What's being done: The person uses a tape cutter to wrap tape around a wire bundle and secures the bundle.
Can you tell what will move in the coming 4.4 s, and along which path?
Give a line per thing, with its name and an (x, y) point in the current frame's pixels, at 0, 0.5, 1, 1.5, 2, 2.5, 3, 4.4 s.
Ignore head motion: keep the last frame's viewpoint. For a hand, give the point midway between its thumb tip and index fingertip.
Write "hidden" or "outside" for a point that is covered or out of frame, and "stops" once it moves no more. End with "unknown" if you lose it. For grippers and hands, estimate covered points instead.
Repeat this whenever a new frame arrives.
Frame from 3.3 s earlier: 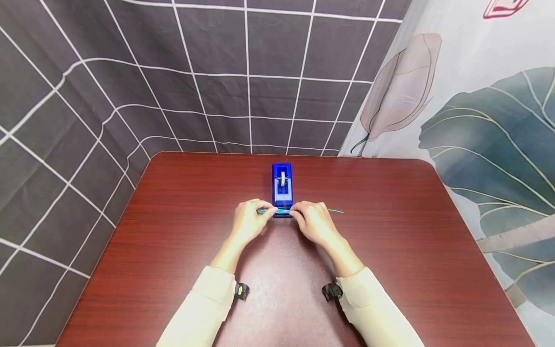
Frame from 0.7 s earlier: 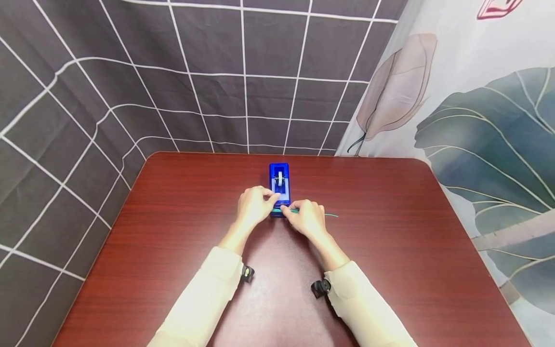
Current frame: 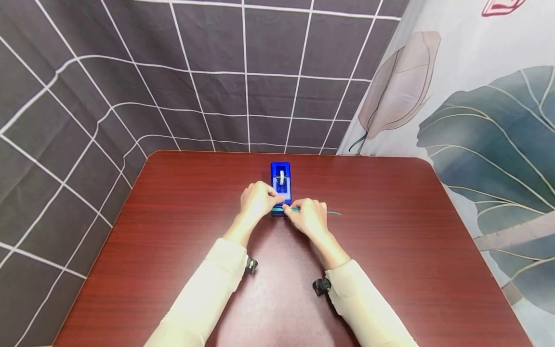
green wire bundle: (283, 209) (285, 217) (284, 214) (285, 210) (285, 212) (284, 213) (284, 214) (282, 227)
left hand: (287, 197) (286, 198) (281, 194) (285, 208) (283, 212) (281, 212) (280, 213) (267, 227)
right hand: (289, 209) (292, 217) (291, 213) (293, 210) (292, 214) (289, 212) (290, 214) (300, 227)

